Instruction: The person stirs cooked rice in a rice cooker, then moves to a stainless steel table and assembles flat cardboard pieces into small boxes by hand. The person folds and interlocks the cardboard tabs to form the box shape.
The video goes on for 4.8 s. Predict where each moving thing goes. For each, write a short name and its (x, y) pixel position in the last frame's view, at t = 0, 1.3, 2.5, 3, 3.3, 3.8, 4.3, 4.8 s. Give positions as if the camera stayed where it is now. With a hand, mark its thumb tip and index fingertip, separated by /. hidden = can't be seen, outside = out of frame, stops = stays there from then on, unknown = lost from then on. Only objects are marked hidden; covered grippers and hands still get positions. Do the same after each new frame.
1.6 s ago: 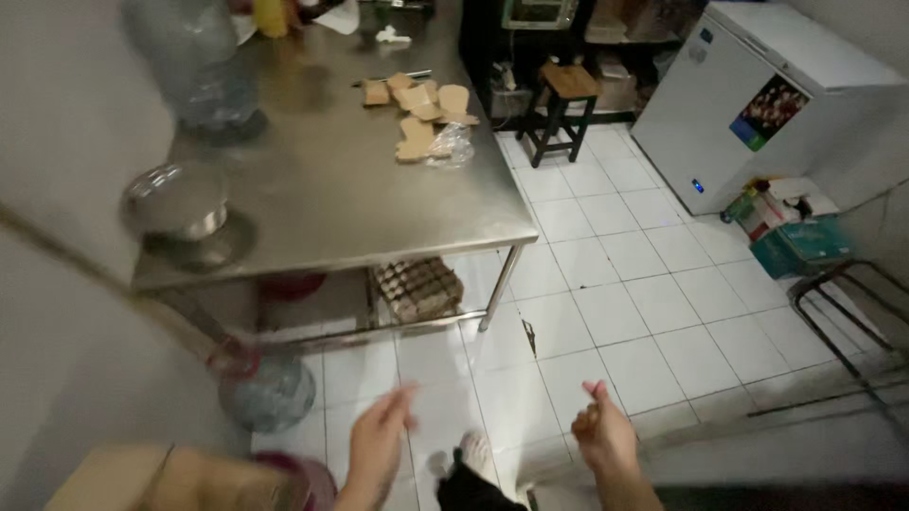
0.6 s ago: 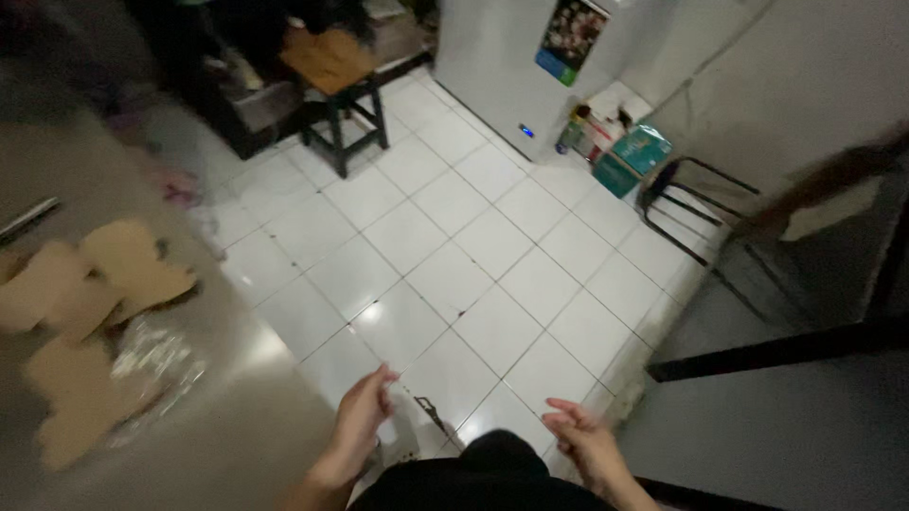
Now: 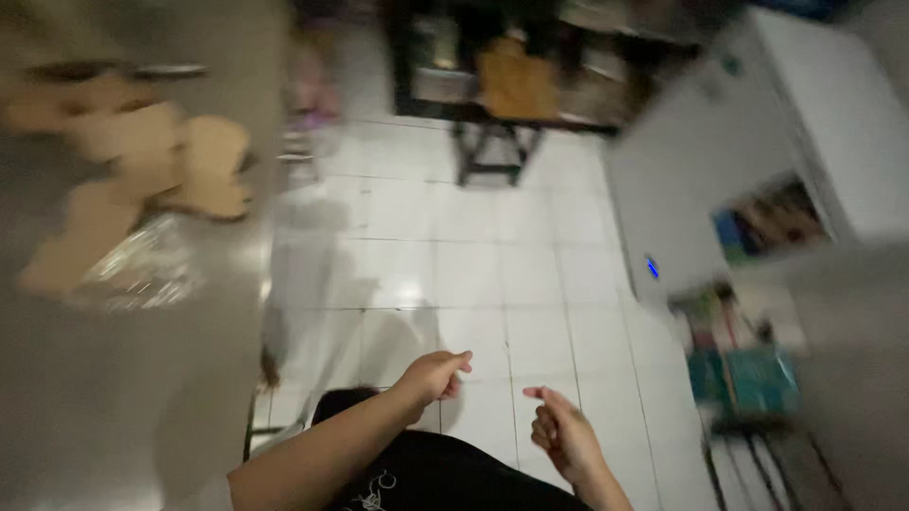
brown die-cut cardboard box blank: (213, 168) (213, 168) (234, 183) (234, 189) (232, 191) (251, 184) (176, 206) (238, 254)
left hand: (469, 354)/(468, 373) (188, 211)/(205, 229) (104, 102)/(100, 108) (132, 99)/(119, 102) (125, 81)/(108, 84) (164, 98)/(153, 100) (110, 161)/(109, 166) (182, 212)/(49, 197)
right hand: (545, 390)/(528, 396) (186, 126)/(192, 137) (127, 72)/(108, 75) (145, 61)/(134, 65) (152, 64)/(132, 65) (145, 63)/(127, 72) (87, 91)/(78, 83) (102, 230)/(84, 223)

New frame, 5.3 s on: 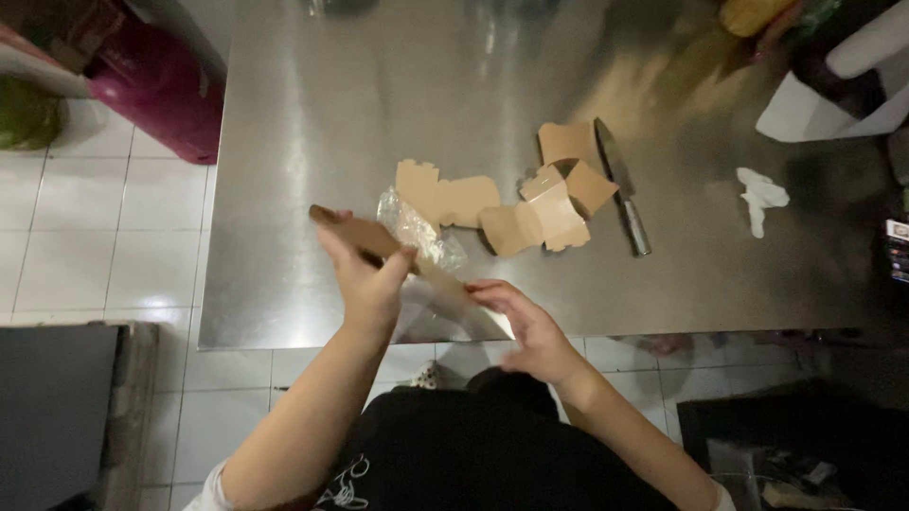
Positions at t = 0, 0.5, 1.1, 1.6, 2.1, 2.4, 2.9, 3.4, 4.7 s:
brown die-cut cardboard box blank: (419, 273) (548, 315) (620, 267) (607, 242) (595, 243) (600, 248) (607, 244) (598, 238) (588, 223)
left hand: (415, 235)/(326, 183) (546, 308)/(548, 258) (620, 269)/(603, 235) (601, 228)/(607, 205) (565, 232)/(568, 208) (596, 259)/(584, 221) (605, 265)/(600, 237) (596, 251)/(579, 230) (600, 231)/(587, 199)
right hand: (477, 352)/(466, 292) (569, 282)/(574, 259) (628, 274)/(627, 254) (618, 237)/(621, 194) (619, 219)/(592, 207) (604, 250)/(608, 190) (608, 248)/(612, 249) (612, 248)/(620, 236) (597, 216)/(597, 211)

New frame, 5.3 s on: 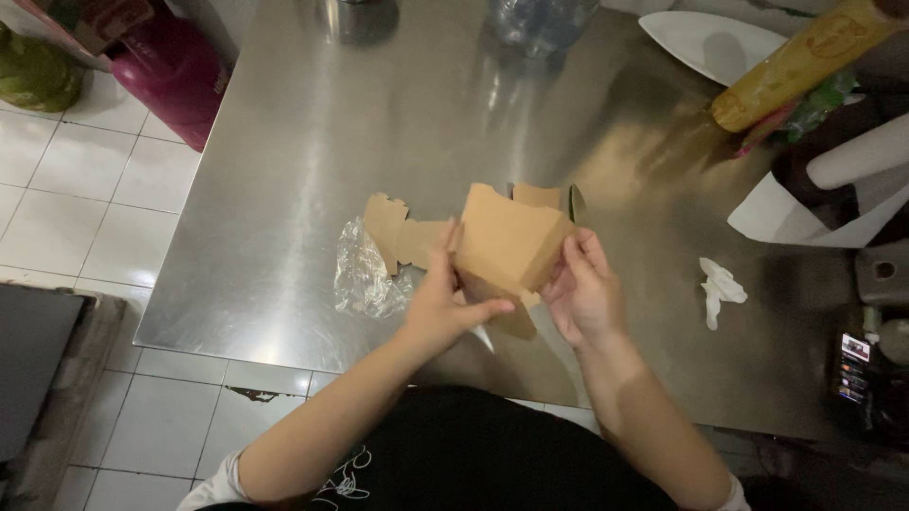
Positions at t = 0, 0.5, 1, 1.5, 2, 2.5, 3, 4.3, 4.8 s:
brown die-cut cardboard box blank: (508, 253) (499, 253) (524, 289) (534, 288) (529, 325) (534, 313) (506, 289) (420, 328) (343, 373)
left hand: (510, 306)/(456, 217) (483, 278)/(485, 256) (517, 309)/(502, 257) (512, 316)/(504, 264) (518, 322)/(515, 287) (505, 307)/(498, 294) (515, 349)/(450, 224) (390, 313)/(390, 271) (304, 375)/(304, 343)
right hand: (576, 238)/(563, 231) (517, 294)/(509, 276) (539, 289)/(534, 278) (527, 302)/(549, 275) (535, 305)/(545, 286) (523, 326)/(518, 295) (544, 330)/(533, 299) (461, 338)/(468, 306) (394, 367)/(408, 343)

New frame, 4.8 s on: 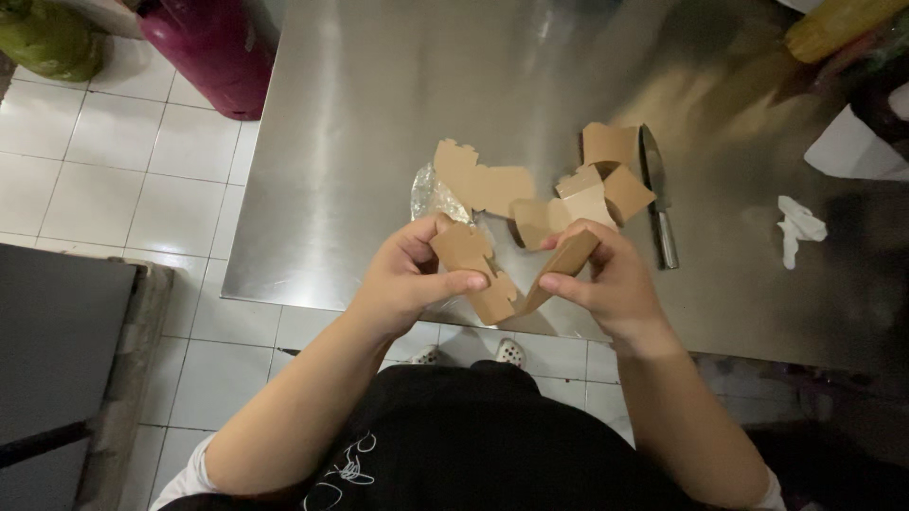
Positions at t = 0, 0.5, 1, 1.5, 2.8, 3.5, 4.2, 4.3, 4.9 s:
brown die-cut cardboard box blank: (500, 287) (461, 303) (469, 303) (472, 301) (669, 283) (680, 279) (669, 289) stops
left hand: (478, 283)/(469, 255) (457, 288)/(458, 260) (446, 242)/(445, 224) (433, 226)/(431, 222) (667, 295)/(650, 265) (685, 297)/(658, 277) (685, 280)/(662, 277) (688, 273)/(658, 275) (677, 272)/(651, 284)
right hand: (541, 283)/(553, 258) (508, 349)/(511, 330) (517, 325)/(503, 299) (529, 321)/(517, 296) (695, 307)/(689, 248) (708, 301)/(697, 242) (684, 307)/(690, 240) (685, 287)/(696, 230) (710, 278)/(722, 226)

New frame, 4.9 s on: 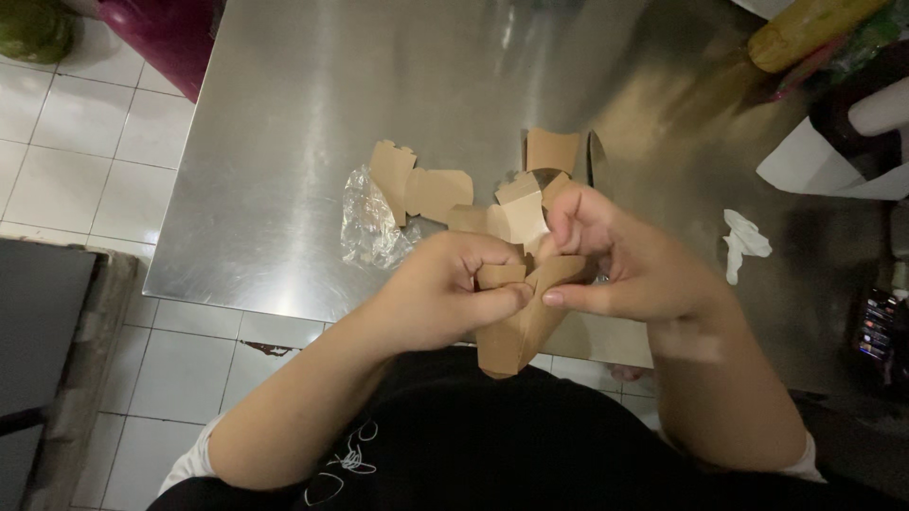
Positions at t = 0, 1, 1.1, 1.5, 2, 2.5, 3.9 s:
brown die-cut cardboard box blank: (517, 315) (528, 287) (521, 233) (535, 241) (494, 225) (517, 270) (538, 271)
left hand: (522, 297)/(498, 308) (501, 237)/(473, 186) (509, 241)/(482, 186) (517, 261)/(510, 210) (445, 214)/(437, 185) (529, 315)/(501, 205) (539, 223)/(519, 210)
right hand: (552, 305)/(561, 251) (530, 272)/(556, 218) (535, 248)/(565, 199) (530, 233)/(566, 191) (553, 309)/(564, 197) (535, 312)/(553, 283) (523, 300)/(531, 254)

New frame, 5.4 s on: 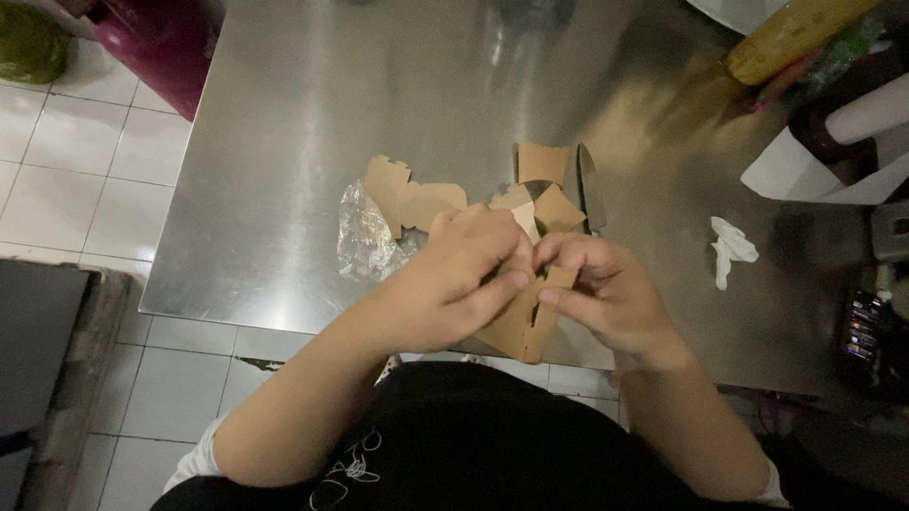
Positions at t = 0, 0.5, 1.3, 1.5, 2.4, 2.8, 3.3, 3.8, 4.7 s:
brown die-cut cardboard box blank: (528, 315) (526, 315) (522, 312) (524, 312) (523, 320) (520, 321) (515, 331) (517, 328) (550, 206)
left hand: (521, 281)/(510, 281) (513, 281)/(507, 276) (516, 278)/(513, 272) (515, 277)/(511, 267) (523, 287)/(517, 265) (520, 285)/(515, 246) (526, 295)/(534, 260) (527, 289)/(523, 258) (512, 276)/(543, 236)
right hand: (540, 298)/(559, 297) (551, 300)/(564, 298) (539, 279)/(546, 286) (535, 278)/(549, 287) (535, 302)/(557, 304) (525, 298)/(552, 303) (533, 355)/(518, 300) (531, 347)/(529, 299) (584, 241)/(561, 203)

